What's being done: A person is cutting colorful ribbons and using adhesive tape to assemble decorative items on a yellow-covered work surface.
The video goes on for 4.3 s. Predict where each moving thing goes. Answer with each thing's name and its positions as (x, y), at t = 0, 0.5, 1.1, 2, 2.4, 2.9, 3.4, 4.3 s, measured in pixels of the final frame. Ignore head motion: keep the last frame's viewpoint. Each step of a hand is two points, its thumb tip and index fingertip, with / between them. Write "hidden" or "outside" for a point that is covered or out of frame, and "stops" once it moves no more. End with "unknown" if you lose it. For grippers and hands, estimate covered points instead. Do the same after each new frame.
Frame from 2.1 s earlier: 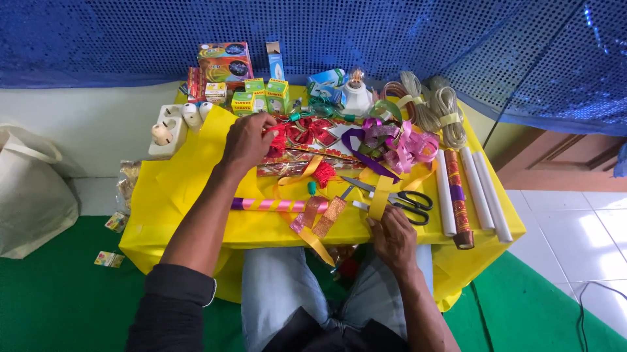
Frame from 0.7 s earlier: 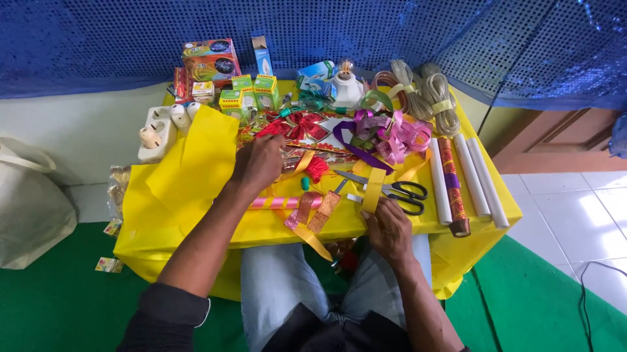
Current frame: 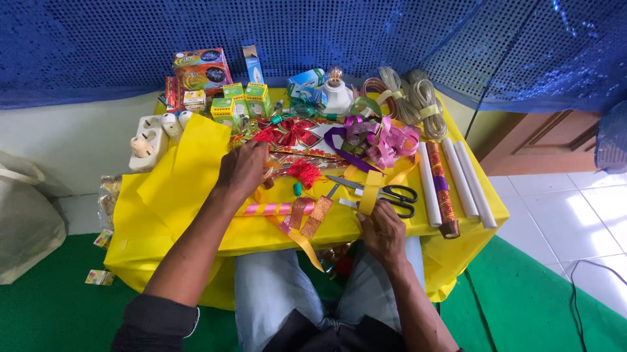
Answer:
yellow tape roll: (369, 194) (382, 188) (378, 191) (378, 189) (375, 192) (337, 218) (319, 226) (317, 243)
yellow fabric sheet: (201, 156) (201, 156) (199, 155) (197, 172) stops
left hand: (263, 173)/(264, 162) (262, 189)/(272, 183) (238, 180)/(217, 153) (274, 224)/(272, 209) (331, 224)/(331, 221) (343, 238)/(326, 204) (321, 244)/(315, 222) (316, 253)/(314, 231)
right hand: (359, 214)/(359, 212) (369, 210)/(367, 204) (370, 211)/(367, 207) (365, 210)/(364, 206) (361, 211)/(361, 207) (335, 244)/(342, 254) (339, 256)/(342, 246) (328, 188)/(328, 185)

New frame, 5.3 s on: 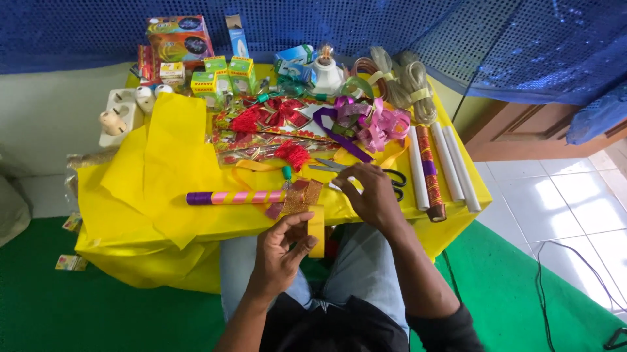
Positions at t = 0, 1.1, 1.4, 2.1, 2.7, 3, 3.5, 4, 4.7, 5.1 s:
yellow tape roll: (315, 231) (336, 235) (338, 237) (270, 228) (280, 228) (280, 228) (283, 228) (290, 227) (335, 223) (329, 207)
orange glitter ribbon: (303, 194) (303, 194) (303, 194) (301, 197) (326, 178) (334, 175) (325, 189) stops
left hand: (316, 240)/(315, 218) (344, 238)/(342, 211) (346, 236)/(341, 212) (269, 231)/(261, 208) (279, 233)/(275, 213) (278, 234)/(276, 214) (283, 233)/(279, 215) (291, 234)/(288, 215) (336, 226)/(336, 209) (331, 211)/(330, 193)
right hand: (337, 179)/(337, 176) (350, 223)/(348, 223) (351, 223)/(347, 225) (310, 196)/(320, 182) (343, 167)/(342, 166) (357, 173)/(356, 169) (351, 184)/(347, 180) (334, 168)/(338, 166) (366, 156)/(368, 155) (381, 170)/(381, 166)

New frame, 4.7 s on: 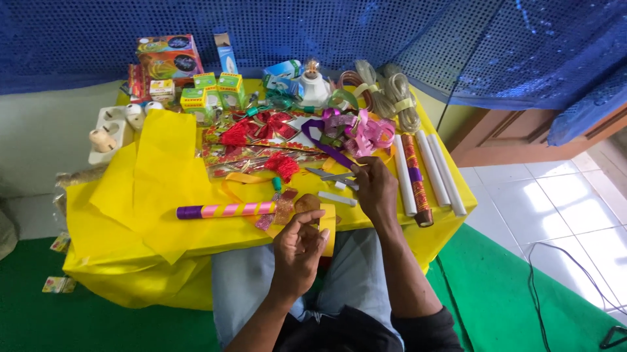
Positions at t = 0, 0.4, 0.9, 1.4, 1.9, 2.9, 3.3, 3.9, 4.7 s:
yellow tape roll: (326, 230) (320, 215) (301, 208) (315, 214) (322, 214) (329, 209) (332, 208) stops
thin metal cutter blade: hidden (349, 190) (331, 193) (342, 204) (350, 209) (337, 222) (339, 220) (342, 227) (342, 229)
left hand: (328, 233)/(327, 217) (323, 219)/(321, 201) (303, 213)/(297, 195) (318, 219)/(313, 200) (324, 217)/(319, 197) (336, 230)/(324, 196) (337, 229)/(334, 205) (339, 223)/(336, 211) (335, 225)/(334, 214)
right hand: (356, 165)/(358, 163) (370, 178)/(370, 173) (345, 187)/(342, 181) (358, 209)/(357, 202) (366, 208)/(361, 206) (353, 219)/(352, 211) (352, 220)/(348, 224) (350, 226)/(345, 233) (347, 229)/(343, 242)

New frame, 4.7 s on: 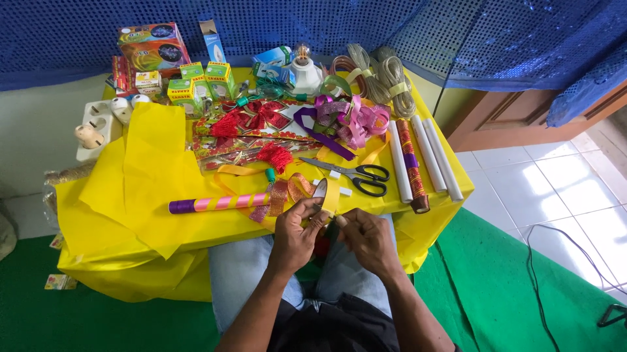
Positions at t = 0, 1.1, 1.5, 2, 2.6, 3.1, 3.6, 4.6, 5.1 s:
yellow tape roll: (328, 198) (322, 197) (305, 193) (272, 187) (296, 188) (311, 188) (295, 178) (310, 187) (308, 189)
thin metal cutter blade: (332, 217) (324, 213) (347, 200) (323, 168) (325, 176) stops
left hand: (326, 213)/(326, 203) (322, 209)/(323, 207) (305, 206)/(305, 197) (271, 202)/(269, 188) (296, 204)/(293, 192) (294, 206)/(292, 193) (270, 190)/(268, 181) (251, 200)/(249, 191) (231, 233)/(229, 232)
right hand: (339, 217)/(336, 230) (333, 216)/(328, 232) (358, 208)/(350, 218) (332, 171)/(331, 174) (320, 209)/(320, 198) (322, 212)/(318, 212) (308, 193)/(307, 189) (325, 204)/(324, 200) (325, 207)/(320, 202)

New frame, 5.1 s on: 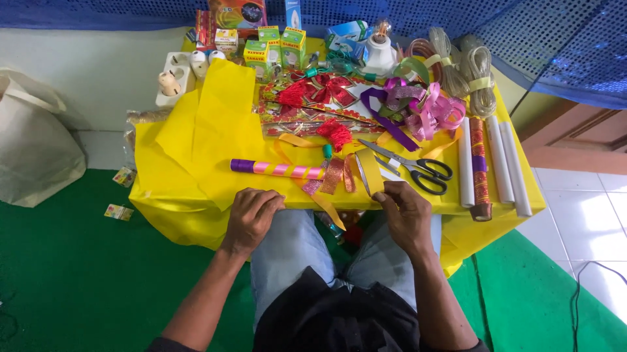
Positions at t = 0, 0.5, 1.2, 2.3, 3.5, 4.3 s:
yellow tape roll: (368, 173) (370, 174) (367, 176) (372, 184) (366, 189) (366, 188)
left hand: (285, 201)/(283, 200) (276, 200)/(280, 199) (287, 209)/(284, 201) (387, 203)/(382, 174) (365, 193)/(366, 184) (372, 186)/(365, 177)
right hand: (383, 195)/(378, 189) (384, 195)/(380, 189) (383, 196)/(379, 193) (377, 207)/(373, 202) (370, 211)/(369, 211) (373, 210)/(369, 212)

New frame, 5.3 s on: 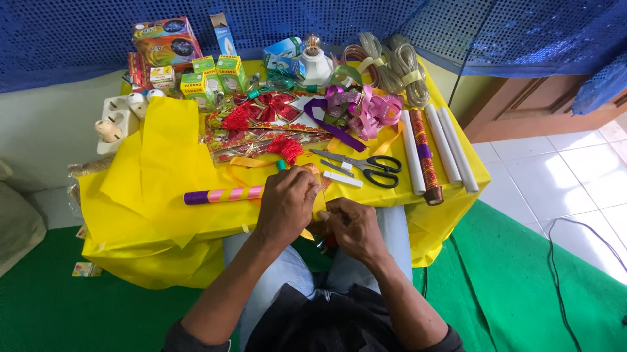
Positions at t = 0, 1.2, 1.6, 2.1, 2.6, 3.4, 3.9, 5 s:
yellow tape roll: (317, 200) (314, 196) (308, 194) (307, 196) (306, 197) (307, 195) (307, 194) (315, 199)
thin metal cutter blade: (337, 168) (337, 168) (337, 168) (329, 167) (329, 166) (329, 162) (335, 157) (311, 206)
left hand: (319, 187)/(317, 184) (317, 206)/(304, 183) (311, 206)/(300, 183) (310, 208)/(296, 183) (310, 209)/(295, 184) (310, 208)/(299, 183) (305, 205)/(302, 184) (320, 210)/(316, 195)
right hand: (324, 212)/(320, 211) (322, 218)/(319, 212) (351, 172)/(347, 176) (346, 173)/(342, 174) (347, 176)/(340, 170) (346, 177)/(332, 169) (349, 168)/(339, 161) (336, 221)/(324, 197)

